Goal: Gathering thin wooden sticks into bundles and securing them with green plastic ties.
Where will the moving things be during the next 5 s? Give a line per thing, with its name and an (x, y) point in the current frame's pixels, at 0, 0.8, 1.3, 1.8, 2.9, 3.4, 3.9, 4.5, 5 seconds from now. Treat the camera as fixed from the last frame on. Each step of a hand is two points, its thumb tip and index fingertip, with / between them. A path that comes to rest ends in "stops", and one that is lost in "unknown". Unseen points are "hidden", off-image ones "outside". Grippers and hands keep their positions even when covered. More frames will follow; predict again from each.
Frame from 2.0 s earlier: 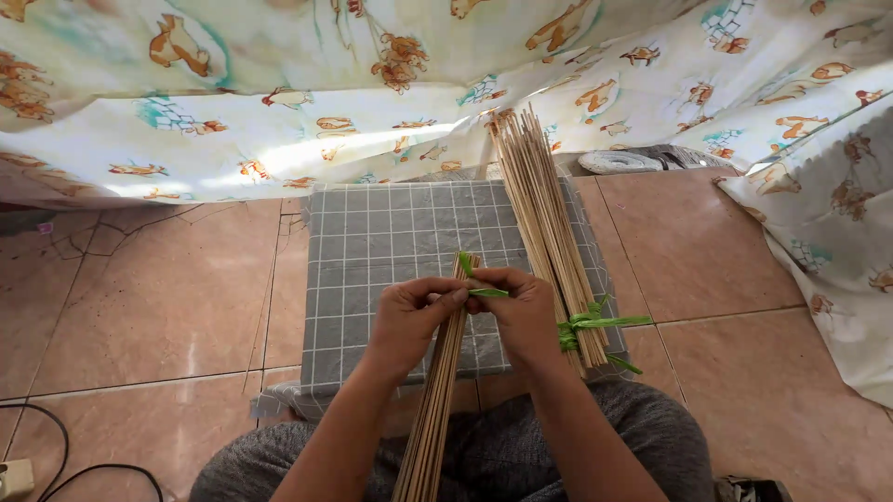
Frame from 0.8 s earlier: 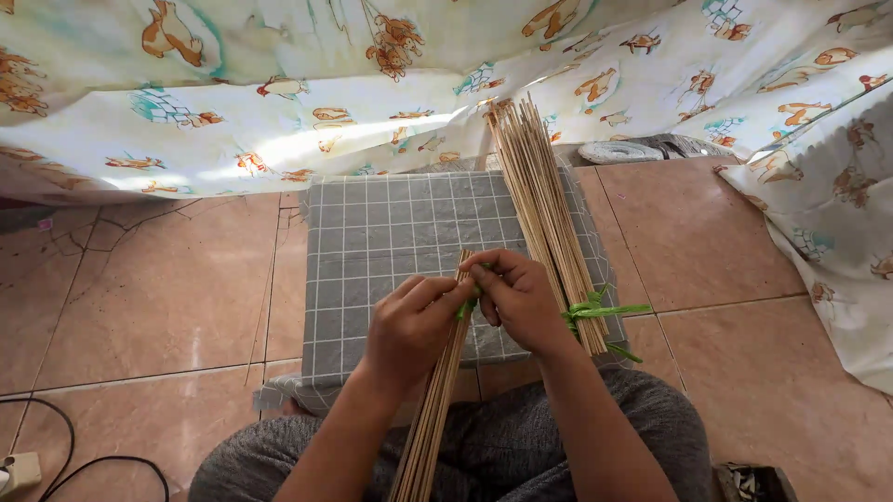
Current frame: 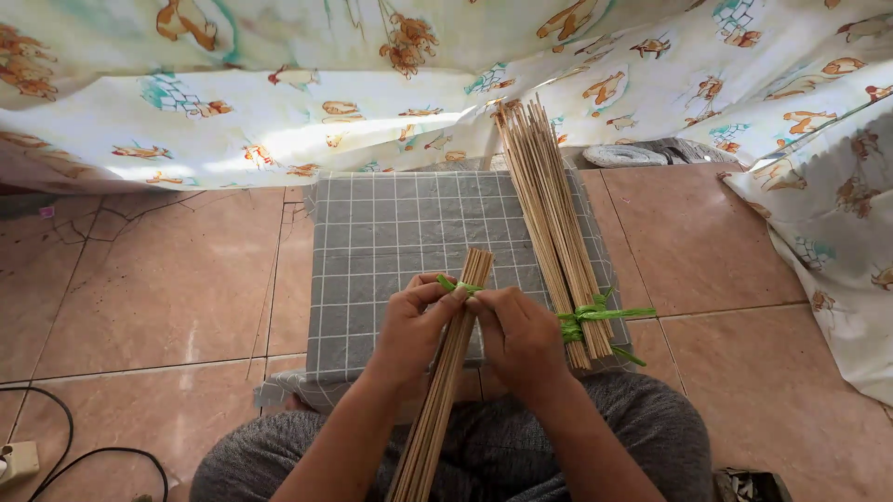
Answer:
bundle of thin wooden sticks: (433, 407) (414, 397) (474, 362) (382, 260) (463, 293) (513, 244) (502, 258) (417, 269) (333, 251)
green plastic tie: (459, 286) (444, 280) (602, 206) (444, 446) (455, 421) (502, 356) (496, 368) (431, 392) hidden
left hand: (465, 291)/(472, 301) (423, 266)/(428, 270) (363, 257)/(393, 247) (436, 298)/(431, 248) (417, 276)/(438, 268) (514, 415)/(496, 307) (492, 386)/(470, 308) (435, 299)/(437, 305) (351, 301)/(322, 258)
right hand: (474, 299)/(475, 299) (507, 302)/(484, 275) (587, 279)/(572, 248) (401, 405)/(400, 388) (449, 345)/(444, 336) (496, 291)/(485, 279) (480, 307)/(471, 297) (424, 374)/(434, 300) (519, 299)/(540, 248)

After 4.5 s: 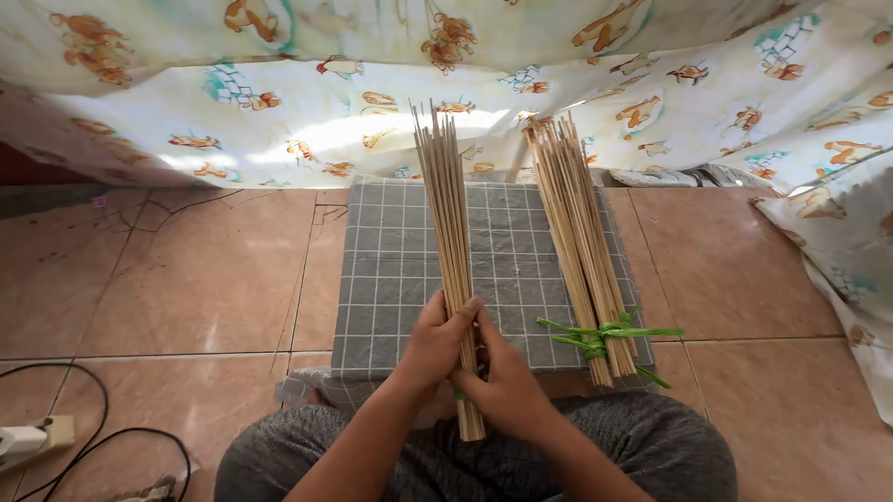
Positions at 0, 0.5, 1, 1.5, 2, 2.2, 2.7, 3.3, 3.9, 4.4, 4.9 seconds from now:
bundle of thin wooden sticks: (455, 272) (374, 249) (392, 248) (391, 245) (390, 251) (392, 247) (414, 259) (419, 235) (440, 253) (342, 226) (331, 224)
green plastic tie: (460, 395) hidden hidden hidden hidden hidden (414, 324) (464, 358) (457, 368) (479, 349) (476, 357)
bundle of thin wooden sticks with green tie: (592, 251) (592, 251) (592, 251) (608, 244) (618, 253) (634, 244) (598, 251) stops
left hand: (471, 303)/(471, 310) (386, 298)/(362, 254) (394, 306)/(381, 263) (391, 303)/(374, 264) (404, 289)/(373, 254) (410, 299)/(377, 262) (418, 280)/(419, 260) (450, 263)/(454, 252) (453, 265)/(458, 268) (384, 255)/(411, 231) (401, 256)/(434, 240)
right hand: (455, 376)/(468, 304) (555, 310)/(579, 261) (639, 287)/(656, 271) (604, 298)/(624, 266) (622, 299)/(637, 278) (638, 290)/(654, 275) (605, 306)/(610, 278) (485, 375)/(483, 348) (498, 360)/(497, 354) (592, 289)/(521, 283) (506, 306)/(457, 316)

